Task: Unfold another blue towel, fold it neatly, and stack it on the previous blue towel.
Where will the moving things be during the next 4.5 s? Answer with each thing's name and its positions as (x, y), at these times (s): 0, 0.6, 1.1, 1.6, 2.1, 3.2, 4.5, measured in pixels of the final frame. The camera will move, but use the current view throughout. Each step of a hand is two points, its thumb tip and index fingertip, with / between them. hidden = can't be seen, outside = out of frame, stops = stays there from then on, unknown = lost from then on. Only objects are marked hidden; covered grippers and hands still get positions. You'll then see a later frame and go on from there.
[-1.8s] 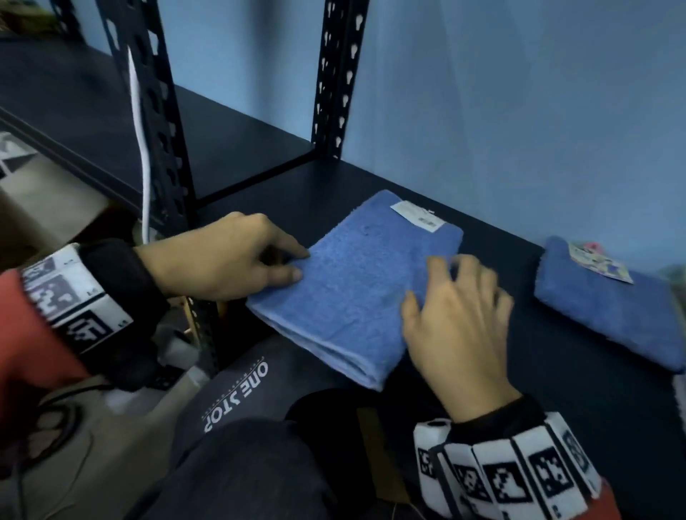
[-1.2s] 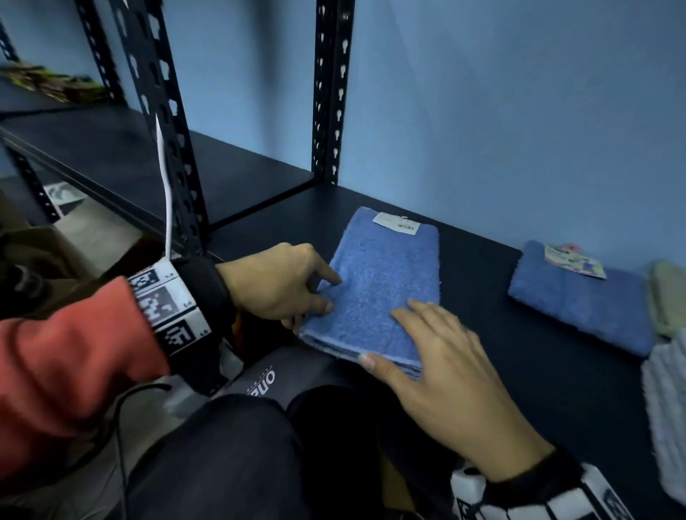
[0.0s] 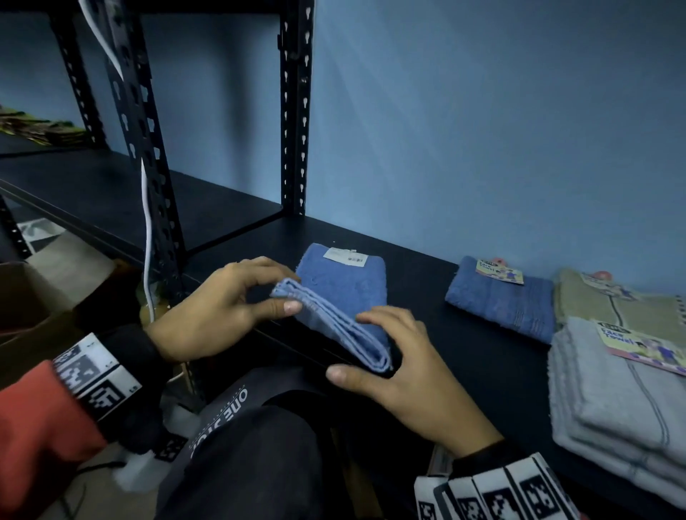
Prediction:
blue face towel: (341, 303) (336, 342) (353, 316) (353, 323) (362, 328) (461, 282) (443, 357)
left hand: (300, 307)/(307, 299) (308, 313)/(302, 281) (335, 291)/(348, 267) (339, 291)/(339, 269) (356, 341)/(350, 284) (477, 269)/(479, 228) (431, 323)/(411, 292)
right hand: (335, 372)/(349, 329) (384, 338)/(372, 319) (388, 314)/(389, 283) (379, 312)/(381, 288) (384, 309)/(403, 289) (486, 273)/(493, 266) (465, 342)/(491, 317)

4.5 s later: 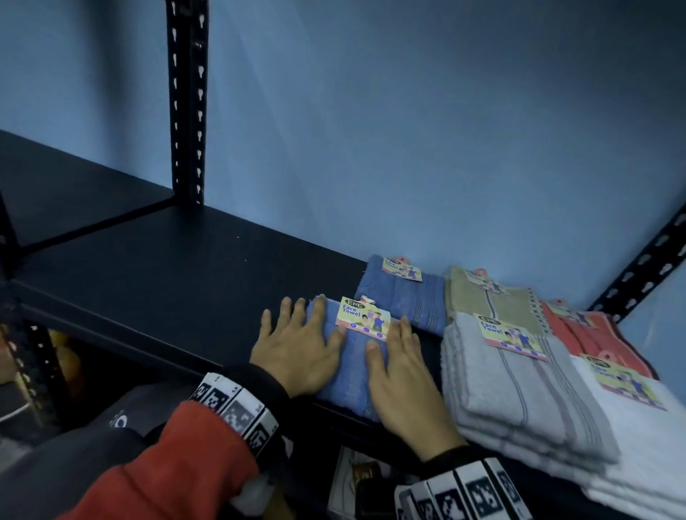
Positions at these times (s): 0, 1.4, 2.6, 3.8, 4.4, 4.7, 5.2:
blue face towel: (352, 359) (416, 270) (351, 317) (340, 337) (343, 345) (348, 343) (343, 348)
blue face towel: (404, 294) (404, 294) (341, 369) (326, 384) (339, 393) stops
left hand: (340, 326)/(321, 294) (389, 264)/(378, 244) (327, 294)/(316, 276) (315, 299)/(300, 273) (341, 311)/(325, 283) (337, 307)/(316, 282) (350, 325)/(330, 284)
right hand: (372, 343)/(395, 315) (440, 281)/(426, 264) (385, 325)/(373, 299) (383, 334)/(384, 325) (353, 318)/(378, 293) (381, 328)/(395, 307) (362, 332)/(396, 305)

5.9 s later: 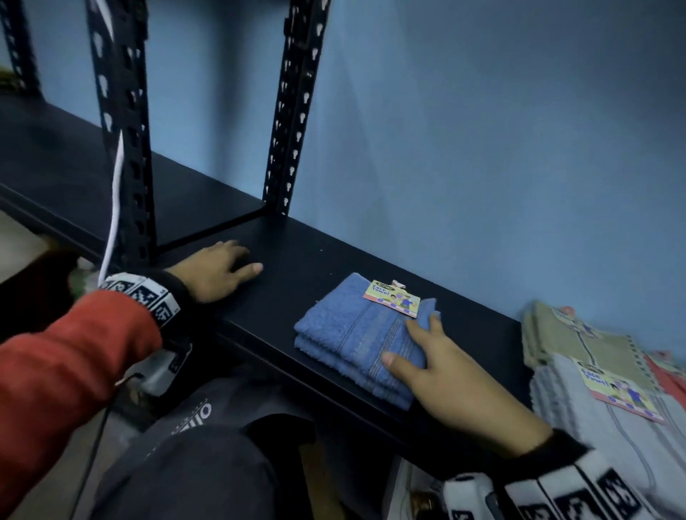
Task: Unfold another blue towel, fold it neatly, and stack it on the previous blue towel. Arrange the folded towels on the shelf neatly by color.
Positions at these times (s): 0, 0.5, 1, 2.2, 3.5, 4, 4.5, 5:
blue face towel: (364, 327) (303, 239) (276, 215) (283, 216) stops
blue face towel: (352, 371) (296, 268) (269, 240) stops
stack of gray striped towels: (611, 429) hidden hidden (618, 442) (475, 396) (466, 390) (417, 333) (360, 257)
left hand: (262, 269)/(247, 262) (247, 268)/(232, 245) (248, 268)/(231, 244) (474, 389)/(436, 351) (480, 340)/(466, 302) (462, 350)/(413, 322) (281, 278)/(249, 256) (279, 276)/(251, 252)
right hand: (384, 351)/(390, 320) (323, 260)/(325, 249) (289, 230)/(302, 226) (628, 417)/(640, 407) (510, 362)/(512, 329) (510, 398)/(519, 357) (429, 341)/(438, 317) (364, 258)/(380, 246)

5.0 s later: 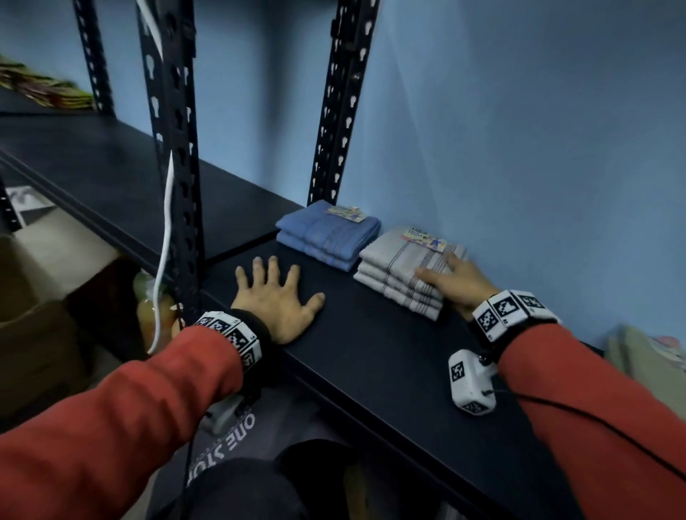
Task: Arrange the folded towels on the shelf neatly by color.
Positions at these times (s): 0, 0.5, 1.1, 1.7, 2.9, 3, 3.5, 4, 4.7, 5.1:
stack of gray striped towels: (407, 270) (393, 262) stops
stack of olive green towels: (648, 362) (648, 362) (648, 362) (653, 384) (549, 422) (549, 423) (547, 419) (542, 426) (562, 446) (569, 451)
left hand: (321, 292)/(294, 264) (321, 292)/(294, 264) (320, 292)/(293, 264) (325, 302)/(298, 277) (554, 383)/(524, 352) (553, 382)/(523, 353) (562, 369)/(549, 338) (532, 361)/(519, 339) (549, 392)/(527, 346) (549, 391)/(538, 352)
right hand: (412, 272)/(430, 258) (397, 265)/(417, 251) (457, 281)/(477, 266) (680, 434)/(659, 400) (655, 448)/(677, 485) (651, 449)/(672, 486) (658, 448)/(675, 478) (647, 450)/(657, 480) (655, 475)/(684, 515) (660, 474)/(678, 505)

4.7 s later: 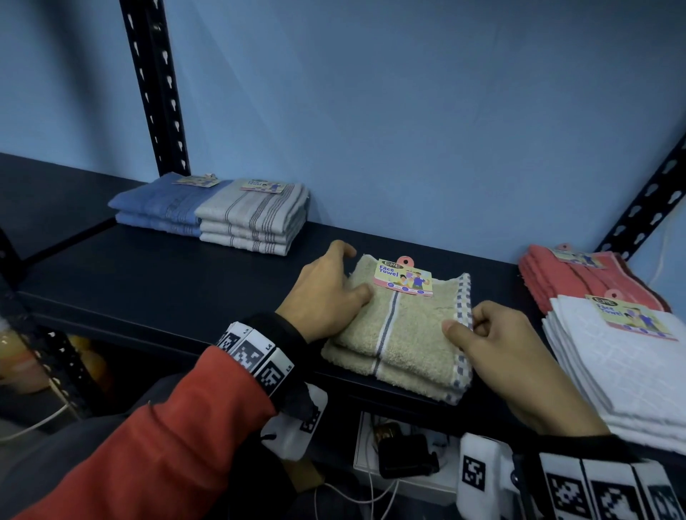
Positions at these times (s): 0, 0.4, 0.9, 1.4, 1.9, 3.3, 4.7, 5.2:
stack of olive green towels: (402, 325) (402, 327) (402, 327) (395, 326) (374, 279) (332, 233) stops
stack of white towels: (622, 362) (622, 362) (622, 362) (622, 362) (622, 362) (622, 362) (388, 325) (387, 329)
left hand: (371, 284)/(355, 253) (370, 282)/(362, 255) (402, 299)/(386, 270) (364, 305)/(350, 279) (273, 282)/(256, 261) (381, 329)/(351, 292) (345, 290)/(320, 308) (338, 281)/(315, 303)
right hand: (444, 318)/(462, 337) (447, 315)/(458, 332) (411, 309)/(432, 287) (420, 343)/(451, 301) (398, 291)/(410, 273) (500, 292)/(509, 298) (445, 307)/(454, 328) (447, 307)/(452, 332)

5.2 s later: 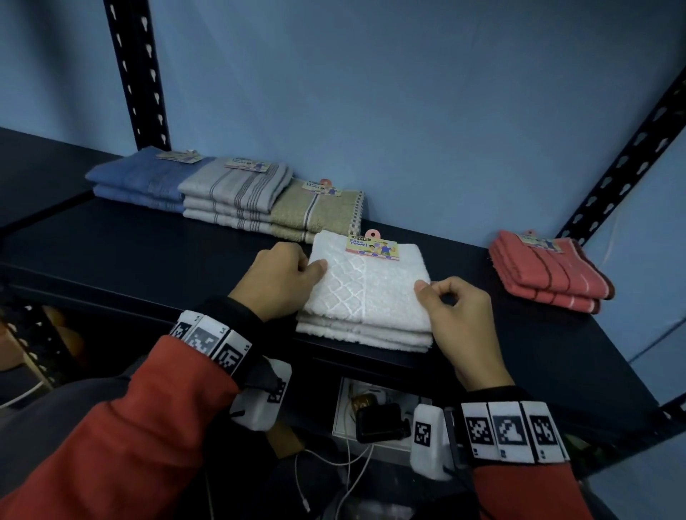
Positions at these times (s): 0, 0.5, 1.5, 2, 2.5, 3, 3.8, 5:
stack of white towels: (368, 292) (369, 292) (369, 295) (369, 297) (387, 292) (405, 275) (394, 229) (416, 233)
stack of coral red towels: (550, 270) (550, 270) (550, 270) (550, 270) (550, 270) (550, 270) (550, 270) (547, 328)
left hand: (322, 257)/(300, 277) (326, 260)/(304, 285) (370, 267)/(357, 251) (355, 271)/(328, 243) (369, 277)/(358, 251) (326, 280)/(305, 256) (326, 281)/(306, 257) (389, 310)/(375, 293)
right hand: (421, 282)/(426, 304) (424, 287)/(423, 312) (378, 276)/(389, 257) (386, 295)/(412, 270) (371, 330)/(391, 294) (416, 313)/(420, 267) (392, 258)/(401, 226) (518, 370)/(510, 324)

